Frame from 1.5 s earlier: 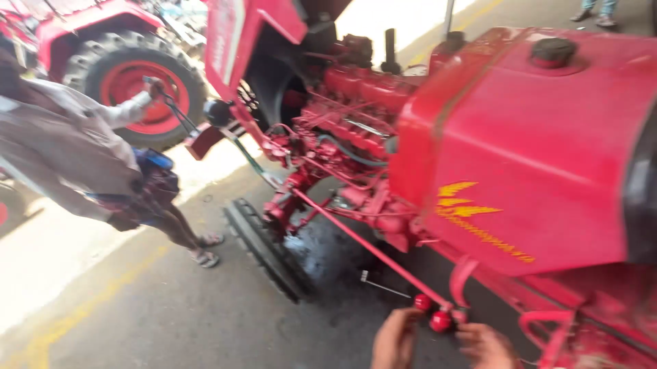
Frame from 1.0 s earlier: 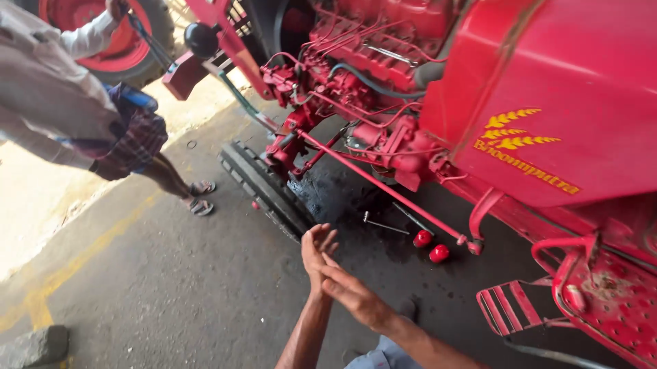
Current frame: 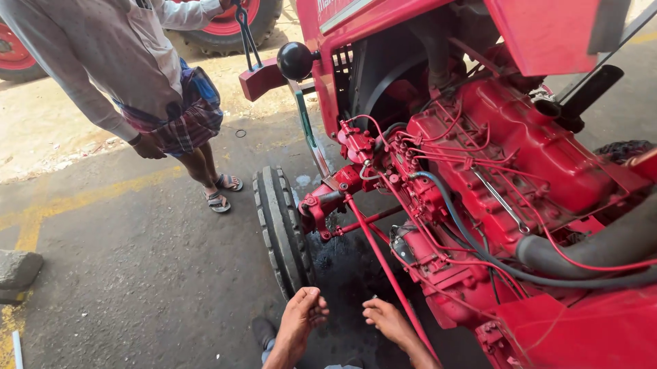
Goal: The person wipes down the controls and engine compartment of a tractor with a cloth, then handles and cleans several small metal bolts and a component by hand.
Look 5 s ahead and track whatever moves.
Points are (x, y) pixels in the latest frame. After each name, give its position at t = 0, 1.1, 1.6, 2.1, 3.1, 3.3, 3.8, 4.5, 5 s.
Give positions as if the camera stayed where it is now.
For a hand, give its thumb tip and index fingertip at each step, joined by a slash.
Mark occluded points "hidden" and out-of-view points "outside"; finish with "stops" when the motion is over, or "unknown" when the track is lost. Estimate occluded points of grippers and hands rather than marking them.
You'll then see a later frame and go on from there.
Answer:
long silver bolt with red head: hidden (358, 139) (356, 106) (329, 129) (333, 181) (333, 192) (333, 194) (322, 175) (312, 166)
left hand: (311, 290)/(315, 300) (286, 165)/(292, 168) (309, 123)/(314, 127) (317, 120)/(318, 135) (324, 176)/(329, 185) (327, 188)/(330, 194) (327, 192)/(332, 188) (314, 170)/(319, 174) (304, 160)/(310, 163)
right hand: (365, 310)/(362, 305) (358, 137)/(360, 135) (364, 104)/(367, 104) (337, 137)/(338, 134) (333, 186)/(334, 177) (332, 197)/(338, 187) (336, 202)/(340, 192) (318, 179)/(323, 172) (310, 172)/(314, 164)

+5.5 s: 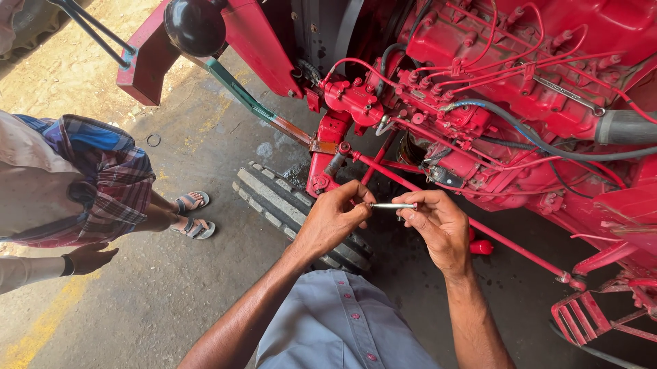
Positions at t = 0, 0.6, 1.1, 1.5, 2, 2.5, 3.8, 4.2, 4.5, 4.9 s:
long silver bolt with red head: (394, 206) (421, 194) (429, 204) (412, 198) (347, 164) (339, 154) (318, 91) (332, 96) (326, 98) (326, 115)
long silver bolt with red head: hidden hidden hidden hidden hidden hidden hidden (313, 101) (309, 107) (297, 112)
small metal washer: hidden (359, 202) (347, 195) (339, 191) (277, 146) hidden hidden hidden hidden hidden
left hand: (366, 208)/(370, 207) (357, 199)/(360, 202) (353, 195)/(363, 191) (337, 188)/(343, 188) (271, 144)/(277, 143) (282, 142)/(286, 135) (286, 101)/(298, 98) (314, 107)/(331, 116) (311, 114)/(326, 122) (309, 115)/(322, 118)
right hand: (410, 212)/(409, 200) (440, 200)/(442, 190) (447, 198)/(444, 186) (426, 191)/(422, 179) (359, 160)/(357, 151) (348, 150)/(349, 144) (336, 77)/(333, 79) (343, 94)/(337, 91) (340, 102)/(335, 87) (338, 114)/(338, 106)

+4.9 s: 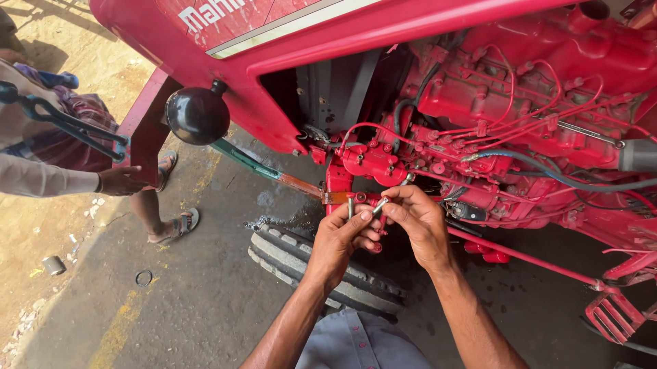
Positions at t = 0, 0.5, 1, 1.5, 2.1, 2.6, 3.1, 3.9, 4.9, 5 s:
long silver bolt with red head: (379, 207) (379, 215) (382, 194) (359, 201) (365, 193) (375, 191) (363, 196) (362, 202) (414, 266) (418, 272)
long silver bolt with red head: (350, 209) (344, 218) (340, 206) (325, 206) (329, 197) (303, 200) (289, 200) (291, 187) (377, 260) (387, 268)
left hand: (365, 212)/(375, 210) (360, 223)/(366, 226) (358, 210)/(362, 212) (338, 210)/(345, 209) (340, 201)/(348, 201) (315, 203)/(322, 197) (304, 207)/(310, 193) (294, 194)/(300, 186) unknown
right hand: (392, 205)/(388, 195) (392, 211)/(390, 202) (394, 185)/(393, 177) (376, 193)/(376, 181) (383, 187)/(384, 178) (395, 183)/(398, 175) (381, 189)/(384, 181) (380, 196)/(381, 189) unknown

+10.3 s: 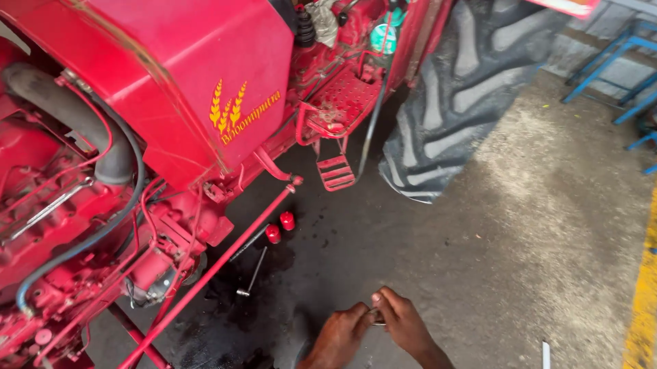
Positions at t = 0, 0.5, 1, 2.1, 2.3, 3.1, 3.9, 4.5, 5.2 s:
long silver bolt with red head: (376, 311) (364, 173) hidden hidden hidden hidden hidden hidden hidden
long silver bolt with red head: (377, 324) (366, 177) hidden hidden hidden hidden hidden hidden hidden
dirty beige cloth rag: (323, 21) (323, 21) (323, 21) (321, 37) (318, 30) (326, 66) (319, 56) (316, 55) (332, 51)
left hand: (371, 320)/(364, 321) (359, 173)/(354, 176) (340, 91)/(345, 96) (319, 53)/(323, 62) (317, 53)/(321, 61) (322, 57)/(326, 64) (325, 75)/(326, 73) (333, 64)/(329, 66) (330, 45)/(327, 47)
right hand: (379, 296)/(379, 306) (371, 172)/(368, 176) (357, 75)/(355, 81) (326, 19)/(323, 25) (330, 22)/(327, 25) (344, 63)/(339, 64) (328, 54)/(322, 60) (322, 58)/(317, 61) (332, 50)/(326, 54)

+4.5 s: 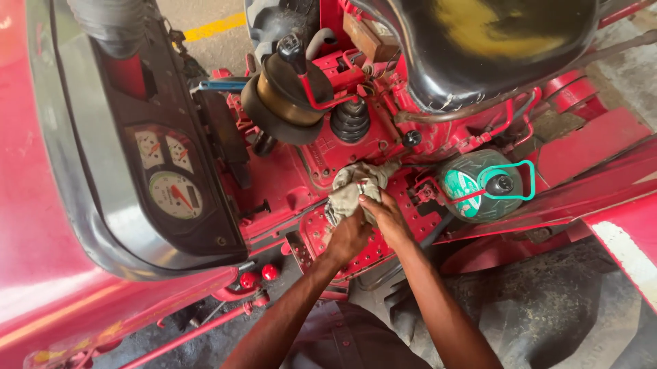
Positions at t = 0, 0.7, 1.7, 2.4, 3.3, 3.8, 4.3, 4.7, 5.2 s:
dirty beige cloth rag: (357, 191) (375, 211) (382, 203) (376, 235) hidden hidden hidden hidden hidden
left hand: (369, 222)/(368, 212) (378, 201)/(376, 193) (360, 202)/(355, 201) (349, 286)/(350, 287) outside outside outside outside outside
right hand: (366, 197)/(362, 189) (383, 199)/(378, 191) (397, 187)/(395, 179) (400, 239)/(395, 228) outside outside outside outside outside

